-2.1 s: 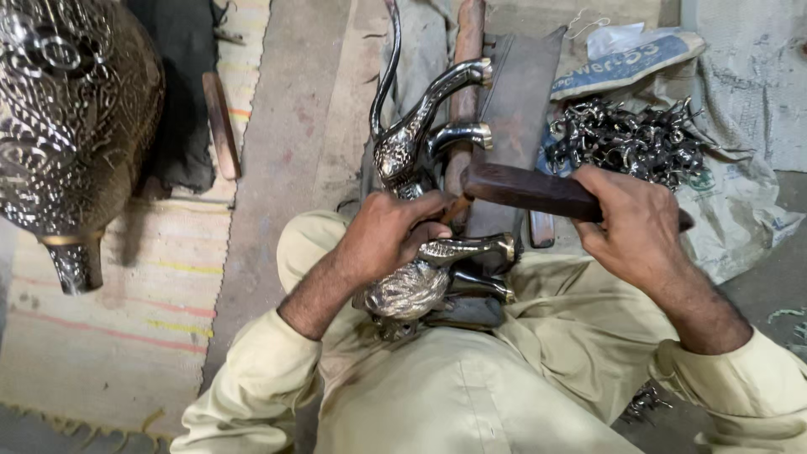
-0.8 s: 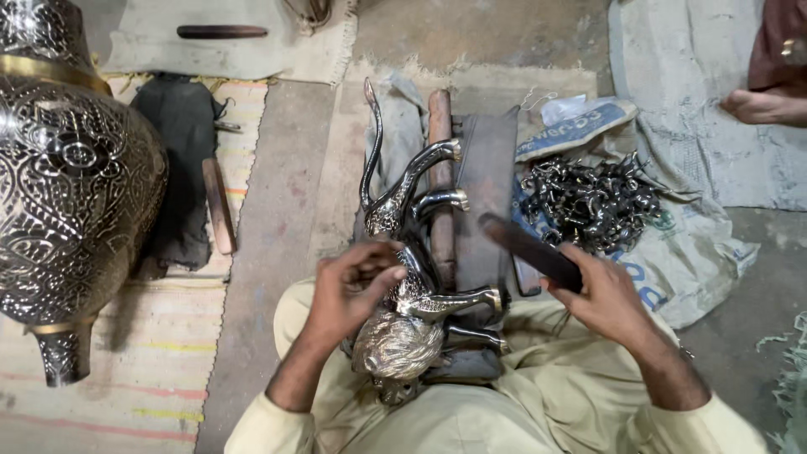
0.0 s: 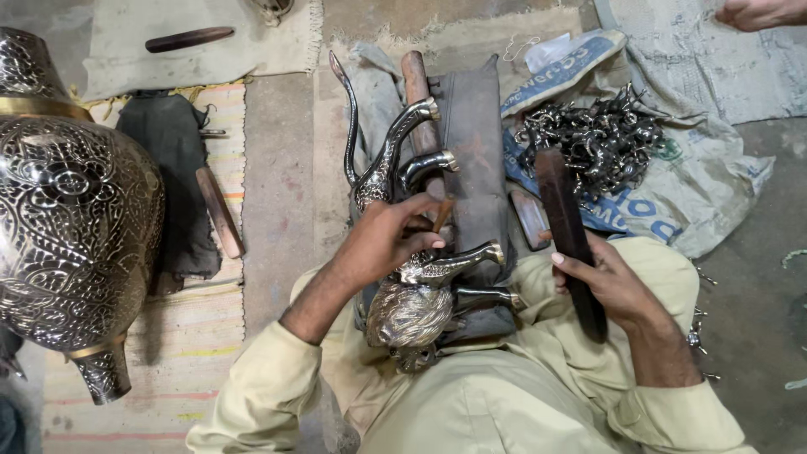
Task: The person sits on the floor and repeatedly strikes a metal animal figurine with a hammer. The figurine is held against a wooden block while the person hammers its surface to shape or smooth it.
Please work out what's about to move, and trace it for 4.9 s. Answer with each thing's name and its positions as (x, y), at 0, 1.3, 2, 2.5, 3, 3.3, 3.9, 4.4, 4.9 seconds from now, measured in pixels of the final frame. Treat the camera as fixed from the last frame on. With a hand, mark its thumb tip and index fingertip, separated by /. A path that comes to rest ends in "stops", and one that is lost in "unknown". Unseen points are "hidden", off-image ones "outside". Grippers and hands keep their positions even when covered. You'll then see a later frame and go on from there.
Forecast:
dark wooden mallet bar: (570, 242) (547, 198) (565, 183) (548, 208) (563, 212) (591, 184) (571, 200) (555, 217) (588, 189)
right hand: (554, 258)/(542, 241) (552, 225)/(553, 181) (544, 210)/(545, 179) (545, 222)/(555, 198) (543, 228)/(556, 207) (546, 222)/(559, 203) (540, 224)/(553, 203) (547, 239)/(552, 211) (544, 217)/(559, 197)

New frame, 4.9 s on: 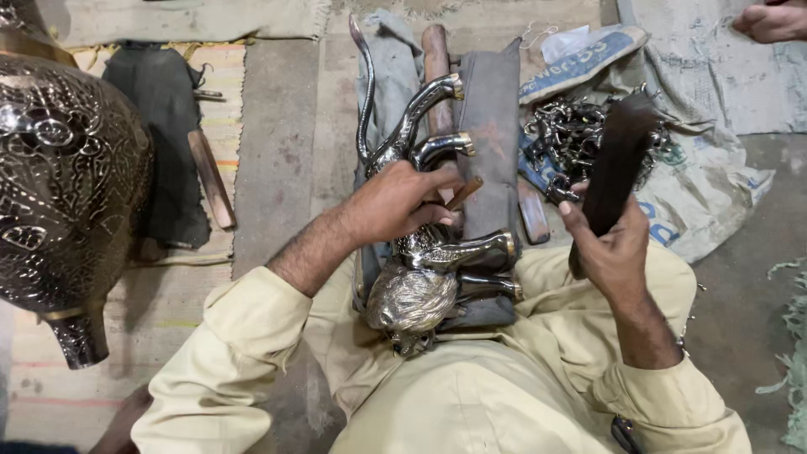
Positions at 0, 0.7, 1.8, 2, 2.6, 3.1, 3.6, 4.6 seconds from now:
dark wooden mallet bar: (609, 187) (572, 203) (561, 218) (555, 215) (562, 217) (561, 227) (548, 202) (568, 208)
right hand: (562, 212)/(578, 192) (555, 222)/(560, 193) (553, 226)/(563, 194) (558, 227)/(561, 196) (555, 227)/(564, 208) (560, 248)/(556, 211) (548, 211)/(556, 186) (549, 227)/(559, 209)

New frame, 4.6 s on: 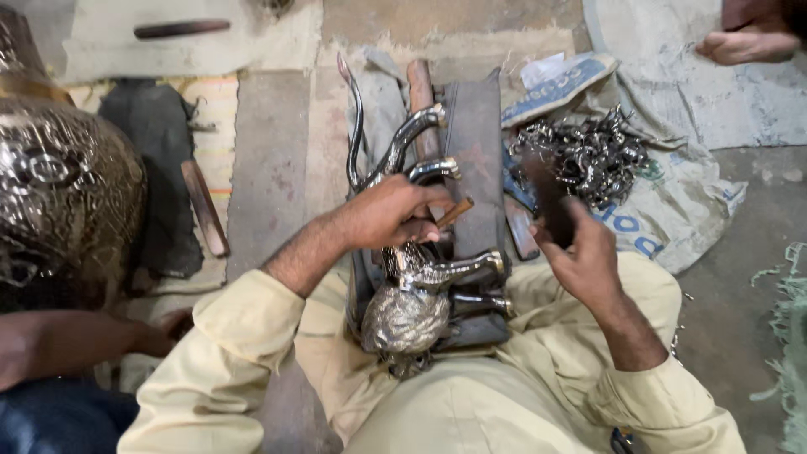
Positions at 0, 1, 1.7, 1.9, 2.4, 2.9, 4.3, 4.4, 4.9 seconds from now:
dark wooden mallet bar: (555, 214) (540, 239) (571, 251) (557, 256) (557, 220) (552, 235) (550, 251) (545, 250) (557, 242)
small brown chisel: (449, 216) (442, 229) (453, 188) (465, 204) (466, 203) (464, 209) (463, 221) (464, 214) (461, 206)
left hand: (437, 240)/(447, 207) (427, 246)/(448, 215) (445, 218)/(454, 177) (455, 230)/(470, 194) (455, 227)/(470, 191) (450, 230)/(472, 197) (445, 241)/(467, 218) (453, 232)/(472, 202) (448, 226)/(461, 197)
right hand: (537, 234)/(546, 216) (532, 252)/(546, 231) (544, 268)/(549, 249) (535, 274)/(541, 251) (550, 236)/(564, 201) (547, 253)/(564, 214) (548, 263)/(564, 228) (543, 274)/(554, 243) (546, 256)/(562, 217)

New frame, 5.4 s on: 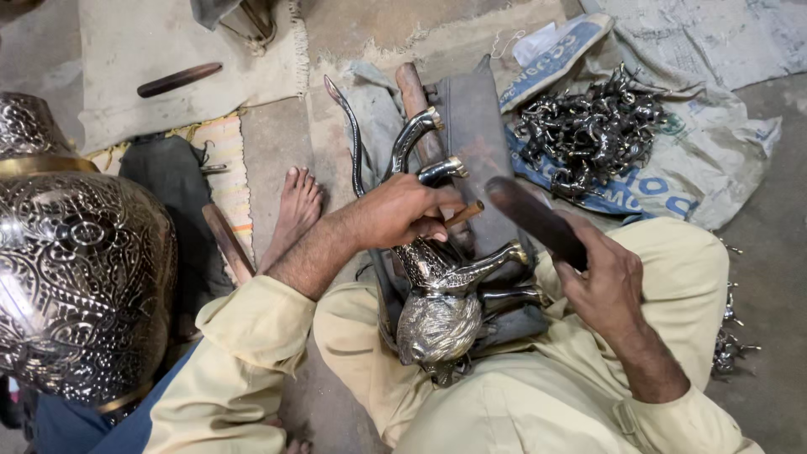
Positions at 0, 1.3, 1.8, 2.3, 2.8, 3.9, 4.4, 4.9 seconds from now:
dark wooden mallet bar: (555, 235) (559, 231) (574, 222) (562, 232) (561, 239) (591, 226) (554, 242) (602, 241)
small brown chisel: (459, 217) (459, 216) (459, 216) (461, 214) (461, 217) (459, 219) (457, 220) (378, 185)
left hand: (448, 239)/(458, 211) (448, 236)/(459, 207) (446, 237)/(455, 209) (445, 237)/(459, 211) (443, 239)/(458, 214) (443, 238)/(455, 210) (441, 240)/(457, 214) (400, 207)/(393, 171)
right hand: (554, 258)/(562, 217) (551, 252)/(561, 209) (552, 248)/(566, 210) (554, 251)/(569, 219) (556, 261)/(565, 222) (555, 251)/(573, 215) (552, 264)/(559, 221) (574, 254)/(579, 230)

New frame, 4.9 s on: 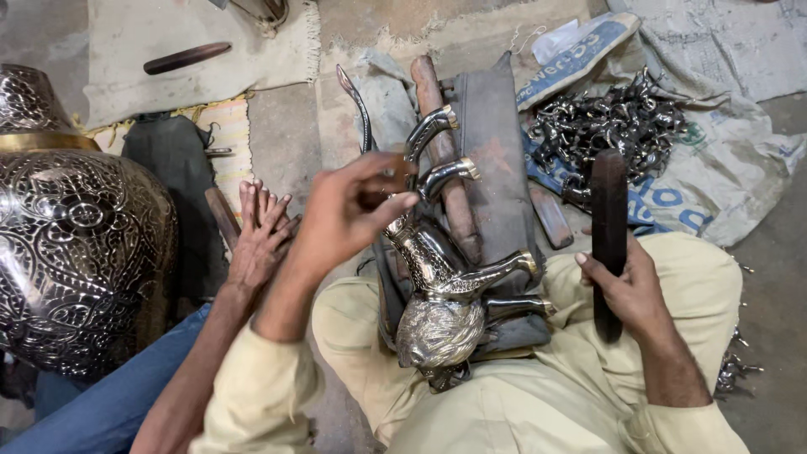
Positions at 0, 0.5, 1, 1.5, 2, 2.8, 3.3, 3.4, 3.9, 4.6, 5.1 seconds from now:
dark wooden mallet bar: (608, 247) (568, 266) (561, 267) (588, 206) (496, 94) (472, 94) (481, 89) (494, 79) (470, 108) (487, 83) (483, 82)
small brown chisel: (388, 177) (348, 249) (361, 216) (371, 218) (377, 224) (374, 222) (373, 231) (371, 228) (374, 219) (376, 223) (378, 226)
left hand: (409, 200)/(405, 163) (363, 259)/(356, 241) (387, 225)/(363, 202) (397, 220)/(378, 204) (398, 218)/(378, 209) (395, 218)/(380, 214) (394, 223)/(378, 219) (387, 224)/(368, 216) (396, 219)/(378, 208) stops
right hand: (578, 258)/(585, 235) (547, 271)/(562, 248) (543, 271)/(558, 250) (567, 221)/(564, 199) (460, 114)/(437, 105) (450, 116)/(421, 96) (452, 120)/(427, 94) (459, 107)/(438, 93) (468, 121)/(445, 97) (473, 117)/(442, 97) (466, 104)/(438, 88)

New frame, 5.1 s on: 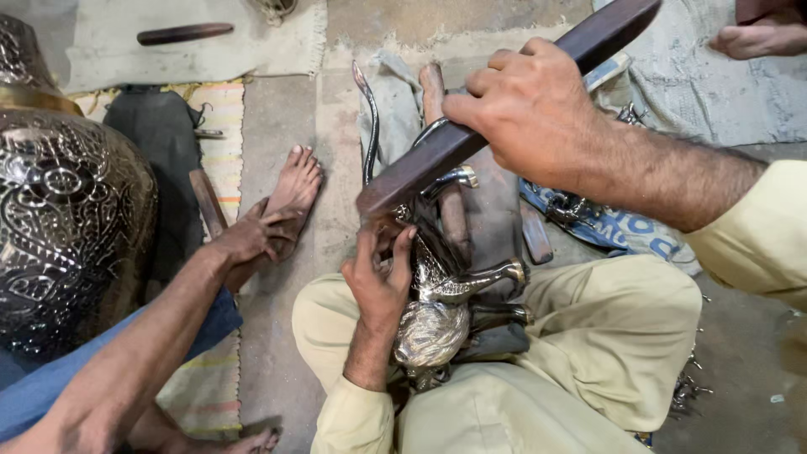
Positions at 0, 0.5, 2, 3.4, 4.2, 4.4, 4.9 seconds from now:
dark wooden mallet bar: (509, 106) (502, 122) (523, 108) (494, 119) (496, 118) (525, 114) (509, 114)
right hand: (489, 124)/(467, 106) (502, 137)/(479, 118) (516, 129)/(486, 107) (498, 135)/(469, 116) (496, 129)/(472, 109) (498, 130)/(480, 118) (499, 128)/(475, 111)

